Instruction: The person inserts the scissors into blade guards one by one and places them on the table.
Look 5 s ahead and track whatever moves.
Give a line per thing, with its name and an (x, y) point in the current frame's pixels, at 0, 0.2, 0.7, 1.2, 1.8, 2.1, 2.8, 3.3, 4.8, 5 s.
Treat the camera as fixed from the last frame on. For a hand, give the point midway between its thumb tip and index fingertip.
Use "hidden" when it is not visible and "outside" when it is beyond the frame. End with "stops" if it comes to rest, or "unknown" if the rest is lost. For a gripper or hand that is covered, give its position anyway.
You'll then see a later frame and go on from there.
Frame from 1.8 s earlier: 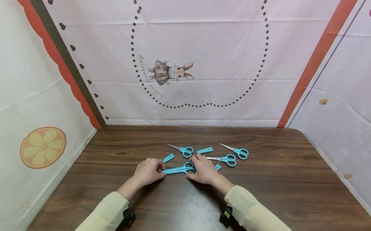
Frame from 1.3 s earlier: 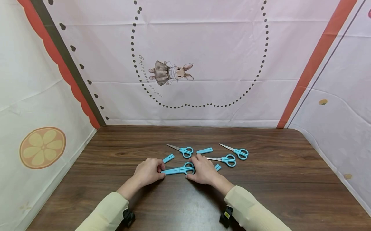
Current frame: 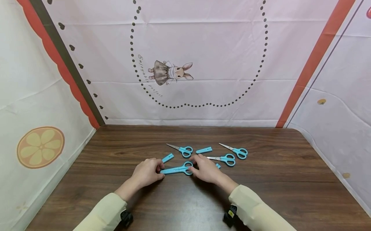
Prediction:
left hand: (161, 174) (161, 173) (159, 168) (159, 164) (159, 162) (159, 161) (161, 160) stops
right hand: (186, 164) (187, 164) (188, 162) (189, 159) (190, 152) (190, 150) (187, 148) (185, 148) (182, 151) (183, 151)

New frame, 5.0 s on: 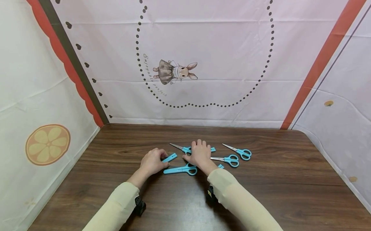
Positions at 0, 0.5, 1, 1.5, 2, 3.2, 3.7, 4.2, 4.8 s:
blue-handled scissors: (185, 150) (185, 149) (186, 148) (187, 147) (187, 145) (191, 146) (193, 148) (196, 151) (201, 150)
right hand: (186, 151) (187, 151) (188, 149) (188, 148) (189, 145) (193, 145) (194, 147) (198, 150) (203, 149)

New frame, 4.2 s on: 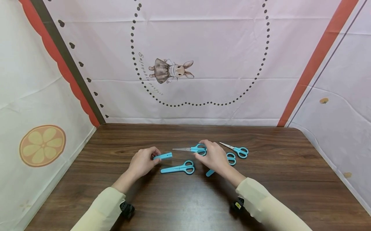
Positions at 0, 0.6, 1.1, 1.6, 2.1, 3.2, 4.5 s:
blue-handled scissors: (193, 150) (197, 149) (199, 152) (199, 155) stops
blue plastic blade guard: (163, 156) (164, 156) (165, 156) (167, 156) (169, 157) (173, 157) (179, 158)
left hand: (158, 159) (160, 158) (160, 159) (161, 159) (165, 159) (169, 160) (174, 160)
right hand: (195, 149) (200, 148) (202, 150) (202, 153) stops

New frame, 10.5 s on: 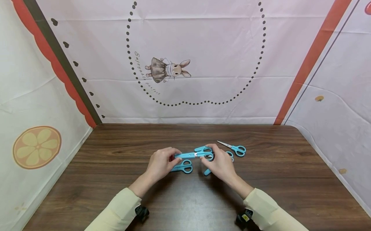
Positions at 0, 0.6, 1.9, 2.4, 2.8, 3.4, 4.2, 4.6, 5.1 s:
blue-handled scissors: (199, 155) (198, 154) (197, 155) (195, 155) (193, 155) (190, 155) (187, 154) (185, 153) (183, 152)
blue plastic blade guard: (185, 156) (185, 156) (185, 156) (183, 156) (182, 155) (179, 156) (175, 155) (173, 154) (172, 153)
left hand: (179, 158) (179, 158) (180, 158) (177, 158) (175, 158) (173, 159) (169, 158) (167, 157) (165, 155)
right hand: (202, 153) (201, 153) (200, 153) (198, 154) (196, 154) (194, 155) (190, 154) (188, 153) (186, 152)

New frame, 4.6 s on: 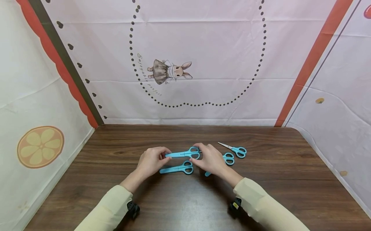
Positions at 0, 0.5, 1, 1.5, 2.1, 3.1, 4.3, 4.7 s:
blue-handled scissors: (186, 153) (184, 152) (183, 151) (181, 149) (179, 147) (178, 147) (176, 151) (175, 151)
blue plastic blade guard: (174, 155) (173, 154) (172, 151) (171, 149) (170, 147) (168, 147) (165, 151) (165, 151)
left hand: (168, 157) (166, 156) (166, 153) (165, 150) (163, 149) (161, 148) (158, 151) (158, 152)
right hand: (189, 153) (187, 152) (186, 150) (185, 149) (183, 147) (180, 147) (178, 150) (178, 150)

